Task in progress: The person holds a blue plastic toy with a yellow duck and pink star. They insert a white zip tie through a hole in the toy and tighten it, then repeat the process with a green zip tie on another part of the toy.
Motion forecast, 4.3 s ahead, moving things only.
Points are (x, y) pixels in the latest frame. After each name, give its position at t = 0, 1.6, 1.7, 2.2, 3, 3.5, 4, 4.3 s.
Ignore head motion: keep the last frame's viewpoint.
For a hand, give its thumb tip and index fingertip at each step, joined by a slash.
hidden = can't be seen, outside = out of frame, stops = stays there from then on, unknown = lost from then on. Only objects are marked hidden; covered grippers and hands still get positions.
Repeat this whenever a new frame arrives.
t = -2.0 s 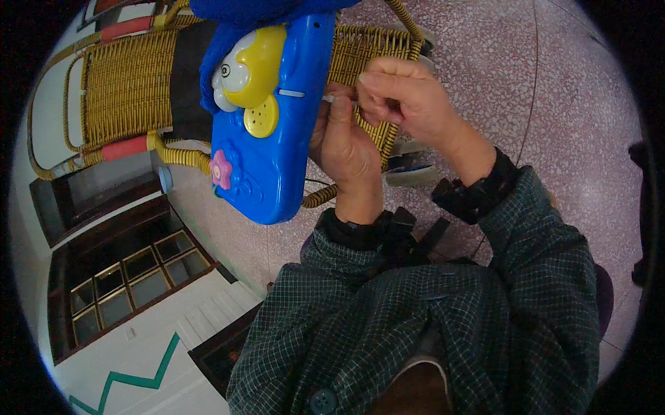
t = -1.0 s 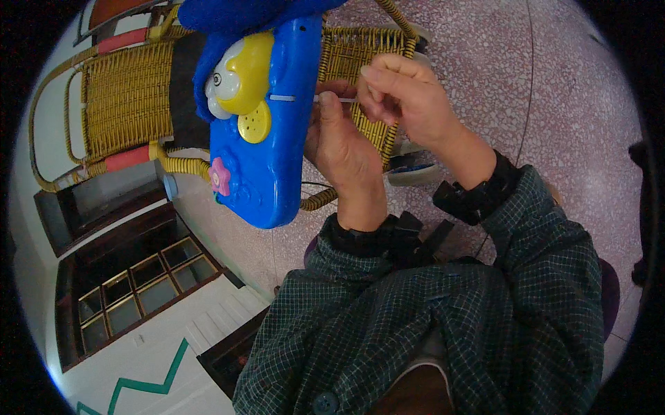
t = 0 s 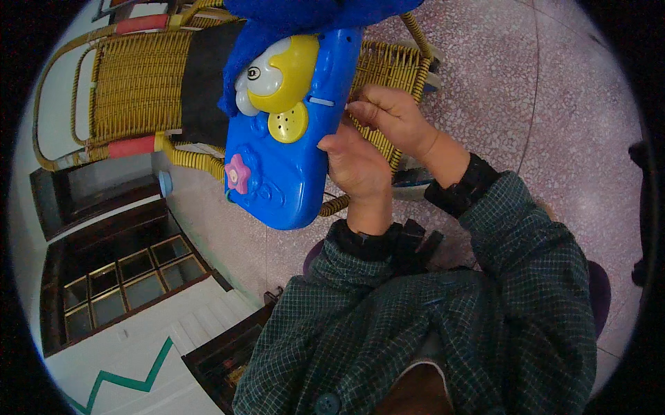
blue plastic toy tray: (291, 127) (281, 125) (280, 126) (285, 124) (292, 117) (291, 114) (303, 107) (304, 106)
white zip tie: (326, 103) (355, 103) (353, 108) (359, 107) (378, 109) (347, 102) (378, 78) (399, 62)
left hand: (311, 147)/(317, 93) (302, 144)/(305, 90) (303, 142)/(306, 92) (323, 121)/(325, 86) (338, 106)/(348, 87) (395, 232)/(387, 195) (345, 163)/(306, 102) (333, 155)/(307, 96)
right hand: (352, 108)/(362, 117) (380, 89)/(392, 102) (393, 92)/(404, 116) (397, 76)/(417, 104) (370, 70)/(369, 93) (363, 121)/(377, 131) (401, 54)/(391, 85) (421, 43)/(418, 78)

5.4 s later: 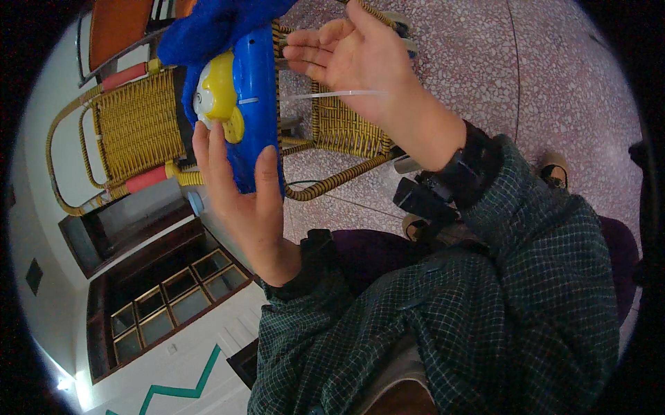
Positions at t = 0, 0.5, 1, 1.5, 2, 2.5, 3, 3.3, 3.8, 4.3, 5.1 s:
blue plastic toy tray: (251, 114) (248, 117) (254, 120) (257, 123) (245, 132) (243, 131) (242, 133) (242, 130) (239, 137) (241, 132) (244, 119)
white zip tie: (326, 94) (321, 98) (293, 102) (299, 112) (292, 155) (281, 146) (281, 155) (307, 132) stops
left hand: (268, 148)/(218, 121) (258, 146)/(219, 122) (275, 150)/(223, 121) (277, 155)/(228, 129) (266, 158)/(223, 135) (279, 127)/(223, 128) (276, 128)/(222, 130) (276, 133)/(221, 127) (259, 161)/(217, 146) (258, 158)/(218, 144) (268, 153)/(227, 136)
right hand: (342, 5)/(317, 38) (282, 89)/(286, 115) (291, 117)/(306, 132) (317, 126)/(339, 127) (307, 169)/(323, 172) (293, 187)/(309, 183) (295, 186)/(312, 180) (290, 111)/(305, 137) (278, 133)/(250, 126) (285, 132)/(263, 131) (295, 91)/(287, 93)

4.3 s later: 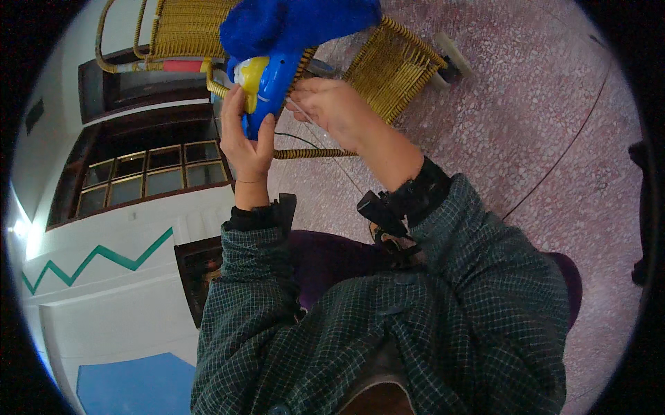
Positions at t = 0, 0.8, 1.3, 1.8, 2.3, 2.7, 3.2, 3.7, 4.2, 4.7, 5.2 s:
blue plastic toy tray: (268, 83) (263, 80) (255, 78) (247, 74) (244, 84) (248, 86) (363, 46) (361, 34) (361, 43) (355, 56) (320, 62)
blue cloth: (291, 23) (291, 23) (258, 31) outside outside outside outside outside outside outside outside
green zip tie: (295, 137) (295, 137) (295, 137) (295, 137) (295, 137) (295, 137) (295, 137) (281, 137) (276, 124) (258, 118) (242, 119)
left hand: (267, 113)/(242, 90) (275, 115)/(250, 89) (282, 114)/(258, 89) (290, 117)/(265, 89) (294, 127)/(266, 95) (293, 129)/(268, 98) (244, 134)/(243, 128) (265, 132)/(270, 122) (269, 131)/(279, 127) (253, 123)/(269, 133) (243, 128)/(242, 132)
right hand: (298, 104)/(286, 91) (320, 79)/(317, 74) (296, 27)/(274, 17) outside outside outside outside outside outside outside outside

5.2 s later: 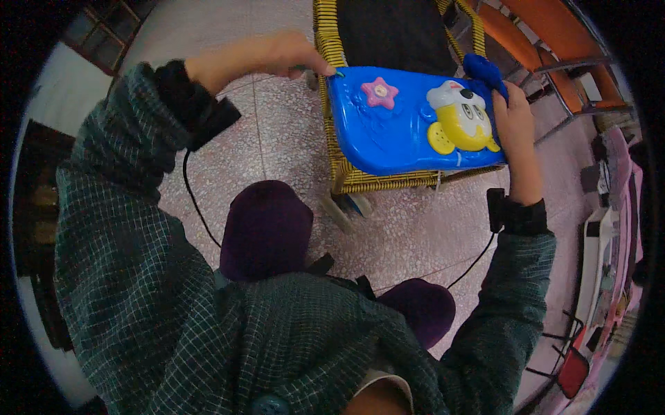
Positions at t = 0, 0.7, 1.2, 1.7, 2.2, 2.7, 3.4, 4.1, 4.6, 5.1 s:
blue plastic toy tray: (421, 119) (420, 108) (417, 107) (414, 111) (416, 110) (415, 108) (414, 110) (408, 105) stops
blue cloth: (484, 72) (486, 68) (482, 64) (482, 60) (477, 59) (470, 56) (472, 57) (460, 59) (456, 56) (454, 54)
green zip tie: (337, 74) outside (338, 4) stops
white zip tie: (374, 78) (374, 78) (374, 78) (374, 78) (374, 78) (351, 58) (364, 4) (326, 79) hidden hidden
left hand: (328, 83)/(302, 75) (355, 41)/(361, 32) (322, 64)/(322, 57) (330, 66)/(330, 46) (333, 69)/(346, 41) (352, 54)/(361, 53) outside (328, 79)/(337, 87) (333, 86)/(334, 95) (339, 90)/(343, 97)
right hand: (496, 91)/(501, 83) (483, 85)/(489, 80) (484, 86)/(490, 77) (488, 89)/(493, 80) (490, 92)/(496, 82) (490, 92)/(495, 82) (490, 93)/(497, 84) (496, 93)/(501, 84) (498, 94)/(501, 88) (499, 98)/(503, 92)

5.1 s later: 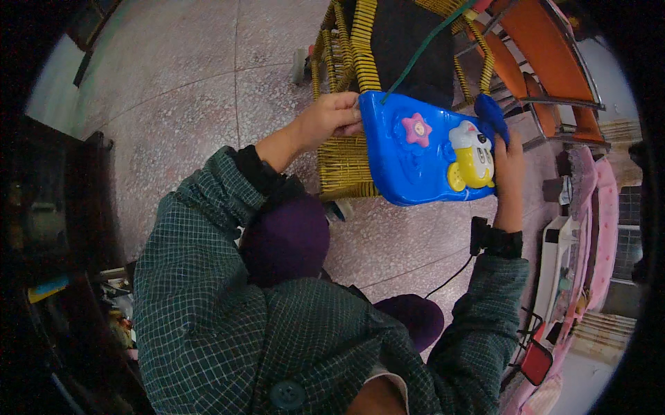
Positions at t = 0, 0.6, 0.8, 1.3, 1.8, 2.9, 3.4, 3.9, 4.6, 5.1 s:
blue plastic toy tray: (436, 147) (436, 151) (435, 152) (416, 162) stops
blue cloth: (492, 115) (494, 116) (496, 117) (497, 129) stops
green zip tie: (426, 44) (426, 44) (426, 44) (426, 44) (431, 41) (449, 65) (440, 53) (460, 105) (464, 99) (466, 102)
left hand: (364, 113)/(365, 120) (365, 115)/(368, 121) (365, 116)/(366, 124) (366, 121)/(362, 129) (371, 124)/(367, 133) (371, 119)/(367, 140) (375, 132)/(379, 142) (377, 136)/(384, 140) (382, 147)/(390, 154) (387, 157)/(397, 160)
right hand: (498, 137)/(501, 130) (498, 136)/(502, 127) (504, 135)/(512, 124) (564, 218)/(559, 215) (409, 58)/(412, 62) (429, 76)/(426, 86) (411, 68)/(417, 89) (458, 94)/(441, 108) (465, 93)/(443, 107) (469, 101)/(449, 110)

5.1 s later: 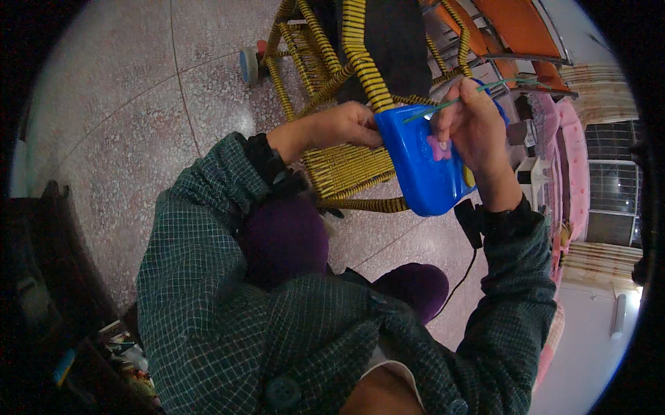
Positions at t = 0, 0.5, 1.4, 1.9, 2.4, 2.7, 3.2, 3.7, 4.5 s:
blue plastic toy tray: (431, 159) (431, 159) (431, 159) (431, 159) (431, 159) (431, 159) (431, 159) (431, 159) (439, 170)
green zip tie: (478, 89) (481, 95) (479, 94) (481, 92) (480, 92) (482, 91) (485, 110) (537, 107) (450, 110)
white zip tie: hidden hidden hidden hidden hidden hidden hidden (331, 34) (351, 41)
left hand: (380, 143)/(389, 144) (384, 154)/(388, 156) (390, 153)/(398, 151) (392, 153)/(398, 144) (389, 148)/(393, 144) (367, 135)/(367, 137) (393, 125)/(371, 144) (426, 91)/(426, 84) (433, 122)/(426, 121)
right hand: (472, 83)/(450, 92) (472, 88)/(453, 102) (472, 91)/(452, 100) (473, 91)/(453, 99) (475, 88)/(453, 96) (473, 89)/(450, 97) (449, 115)/(438, 126) (535, 94)/(485, 111) (521, 52)/(505, 97)

